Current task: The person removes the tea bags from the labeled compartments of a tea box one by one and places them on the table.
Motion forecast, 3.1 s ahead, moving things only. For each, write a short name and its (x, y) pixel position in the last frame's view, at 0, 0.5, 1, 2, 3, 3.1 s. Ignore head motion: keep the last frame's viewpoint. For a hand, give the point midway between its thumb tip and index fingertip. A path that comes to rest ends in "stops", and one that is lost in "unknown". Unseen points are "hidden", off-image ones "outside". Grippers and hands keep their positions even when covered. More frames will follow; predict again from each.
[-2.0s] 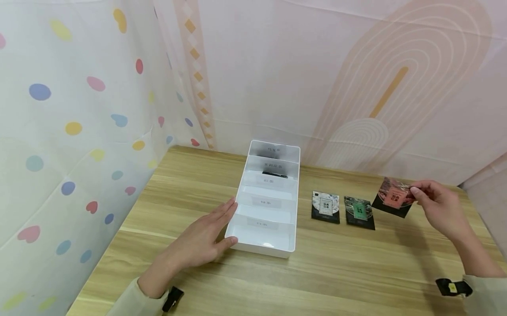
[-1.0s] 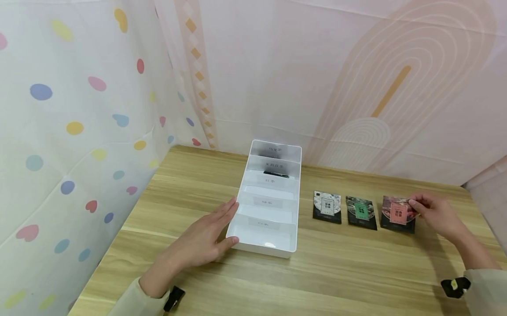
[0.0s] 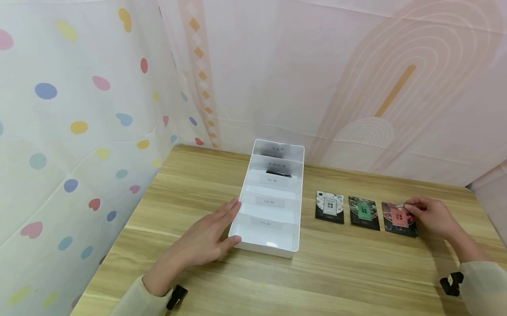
right hand: (392, 205) (390, 205) (395, 203) (382, 191) (348, 179) (342, 180)

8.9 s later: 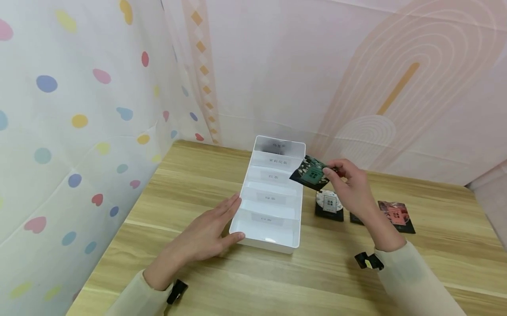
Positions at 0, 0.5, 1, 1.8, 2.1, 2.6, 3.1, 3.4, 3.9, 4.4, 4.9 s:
teal tea bag packet: (311, 173) (321, 183) (329, 196) (333, 222) (332, 231) (329, 236) (327, 242) stops
right hand: (312, 170) (322, 180) (330, 193) (331, 215) (327, 220) (323, 225) (321, 229) (319, 230) (320, 230) (326, 227) (329, 207)

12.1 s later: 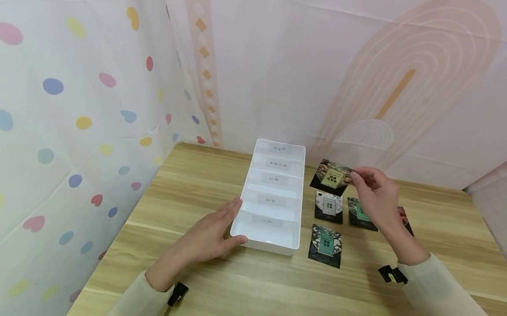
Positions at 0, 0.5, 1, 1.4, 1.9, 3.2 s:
yellow tea bag packet: (331, 177) (344, 190) (356, 204) (364, 216) (366, 235) (365, 253)
right hand: (339, 174) (352, 186) (364, 199) (372, 208) (369, 225) (364, 241)

